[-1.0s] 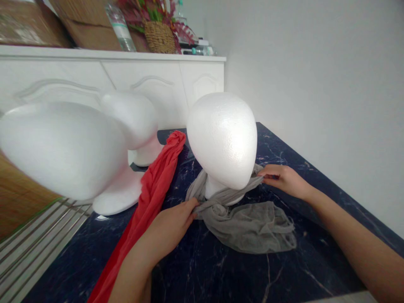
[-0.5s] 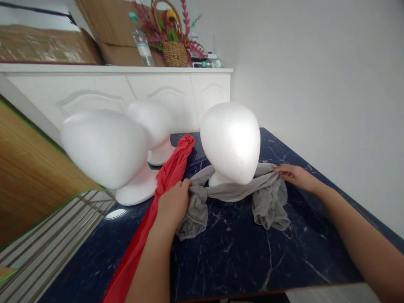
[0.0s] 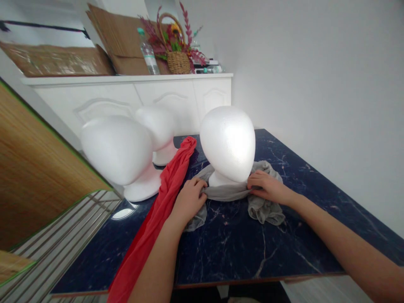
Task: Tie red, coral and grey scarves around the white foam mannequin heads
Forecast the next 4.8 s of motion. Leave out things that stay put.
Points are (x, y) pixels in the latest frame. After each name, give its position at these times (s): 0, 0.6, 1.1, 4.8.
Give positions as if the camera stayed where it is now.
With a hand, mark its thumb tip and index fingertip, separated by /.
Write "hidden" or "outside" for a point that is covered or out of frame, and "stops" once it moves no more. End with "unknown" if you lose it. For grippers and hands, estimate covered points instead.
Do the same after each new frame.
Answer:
grey scarf: (230, 193) (246, 188) (266, 185) (169, 206)
white foam mannequin head: (228, 146) (228, 146) (227, 148) (40, 217)
left hand: (203, 193)/(208, 188) (187, 189)/(191, 183) (221, 184)/(215, 169) unknown
right hand: (250, 191)/(249, 193) (290, 180)/(288, 181) (274, 173)/(268, 172) (191, 142)/(192, 143)

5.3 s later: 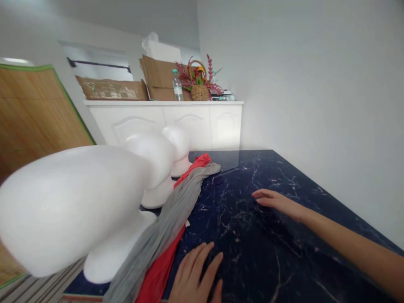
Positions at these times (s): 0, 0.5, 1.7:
right hand: (256, 200)/(251, 196) (265, 235)/(257, 216) (266, 239)/(258, 219)

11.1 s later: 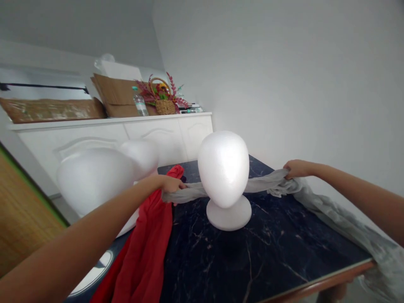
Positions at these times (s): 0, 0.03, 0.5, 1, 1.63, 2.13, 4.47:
grey scarf: (281, 183) (281, 184) (250, 237) (249, 262) (241, 270) (233, 259) (219, 279)
left hand: (184, 201)/(185, 200) (184, 203)/(185, 204) (219, 217)/(223, 218) (232, 227)/(232, 220) (227, 227)/(230, 223) (218, 221)/(222, 220) unknown
right hand: (286, 179)/(285, 179) (286, 180)/(285, 181) (233, 216)/(230, 216) (222, 222)/(218, 212) (231, 240)/(215, 234) (250, 227)/(251, 228) (245, 234)/(243, 225)

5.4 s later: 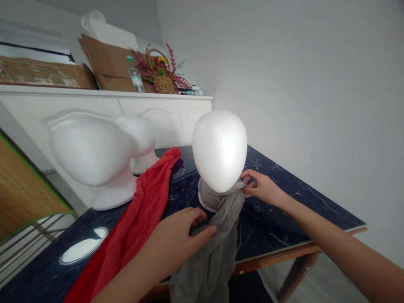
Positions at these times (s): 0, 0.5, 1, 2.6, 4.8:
grey scarf: (221, 223) (224, 231) (296, 174) (246, 147) (246, 147)
white foam mannequin head: (220, 155) (227, 151) (314, 103) (243, 127) (243, 127)
left hand: (213, 227)/(208, 220) (230, 193)/(220, 171) (250, 176)/(250, 159) (255, 183)/(250, 175) unknown

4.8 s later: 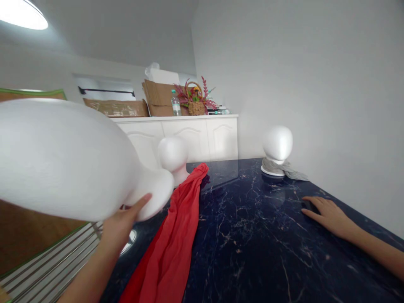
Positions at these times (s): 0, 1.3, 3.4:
white foam mannequin head: hidden (251, 171) (248, 179)
coral scarf: (174, 236) (174, 236) (183, 201)
right hand: (303, 207)/(302, 199) (253, 205)/(264, 181) (273, 192)/(273, 188)

